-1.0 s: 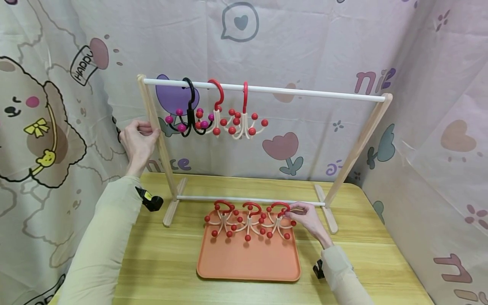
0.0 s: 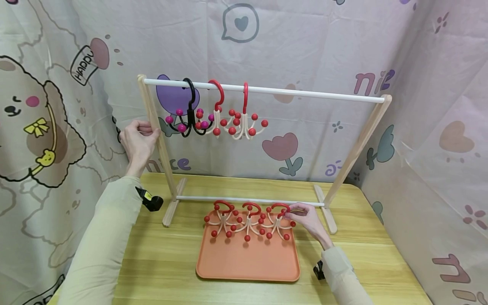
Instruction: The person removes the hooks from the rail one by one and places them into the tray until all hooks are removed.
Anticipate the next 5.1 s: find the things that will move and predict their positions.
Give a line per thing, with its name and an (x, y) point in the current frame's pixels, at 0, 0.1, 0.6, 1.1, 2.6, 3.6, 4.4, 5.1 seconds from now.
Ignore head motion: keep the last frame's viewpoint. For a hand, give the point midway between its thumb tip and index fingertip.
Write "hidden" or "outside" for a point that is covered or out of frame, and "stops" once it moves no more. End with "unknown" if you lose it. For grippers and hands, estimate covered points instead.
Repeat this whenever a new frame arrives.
right hand: (283, 214) (283, 214) (283, 210) (283, 202) (260, 124) (238, 101) (243, 99) (246, 95)

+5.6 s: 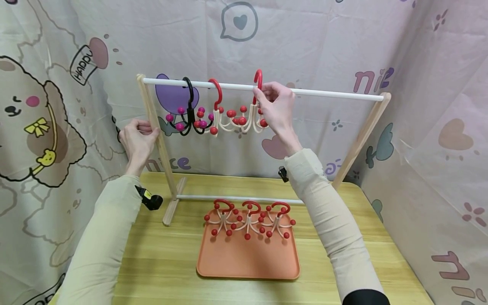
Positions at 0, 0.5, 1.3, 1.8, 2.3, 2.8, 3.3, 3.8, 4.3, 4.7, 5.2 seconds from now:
red and cream multi-prong hook: (253, 110) (255, 107) (264, 121) (267, 152) (259, 176) (246, 204) (228, 223) (221, 235) (220, 240) stops
right hand: (250, 89) (255, 88) (273, 106) (273, 136) (266, 166) (252, 198) (234, 221) (224, 232) (223, 237) (223, 240) (223, 242)

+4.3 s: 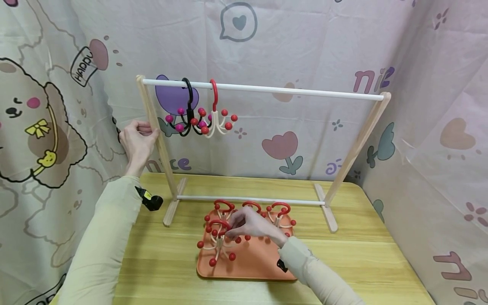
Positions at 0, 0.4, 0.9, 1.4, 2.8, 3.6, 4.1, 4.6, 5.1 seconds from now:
right hand: (222, 238) (222, 241) (222, 242) (222, 241) (221, 214) (229, 139) (220, 110) (207, 97) (214, 98)

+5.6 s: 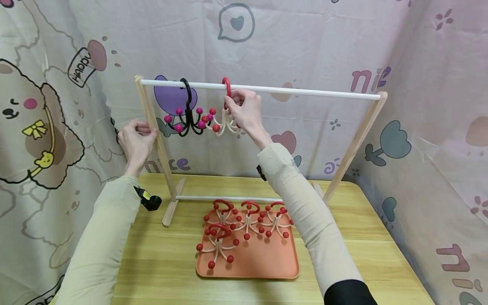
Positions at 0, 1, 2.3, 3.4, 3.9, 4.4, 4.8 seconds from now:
red and cream multi-prong hook: (226, 114) (232, 111) (246, 193) (251, 234) (248, 240) stops
right hand: (220, 96) (231, 96) (248, 183) (254, 233) (251, 240) stops

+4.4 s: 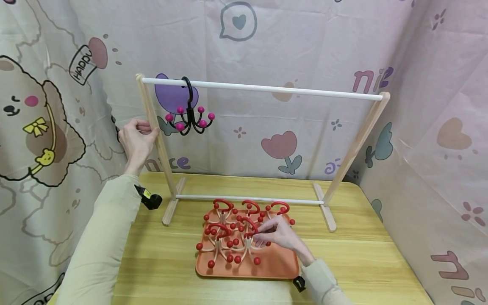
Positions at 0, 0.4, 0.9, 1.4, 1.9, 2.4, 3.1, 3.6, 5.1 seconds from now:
right hand: (249, 240) (249, 241) (247, 244) (248, 246) (249, 246) (248, 242) (246, 227) (246, 205) (231, 138)

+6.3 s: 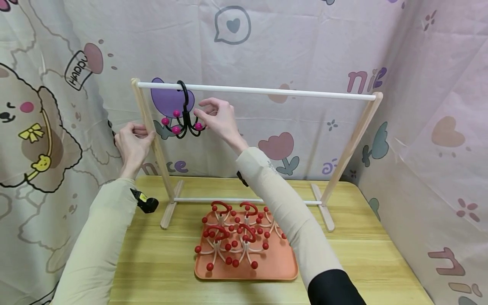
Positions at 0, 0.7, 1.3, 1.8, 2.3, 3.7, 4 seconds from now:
black hook with pink balls: (186, 116) (186, 116) (186, 114) (183, 109) (199, 122) (274, 208) (281, 219)
right hand: (189, 107) (177, 99) (178, 101) (180, 98) (201, 112) (279, 202) (287, 213)

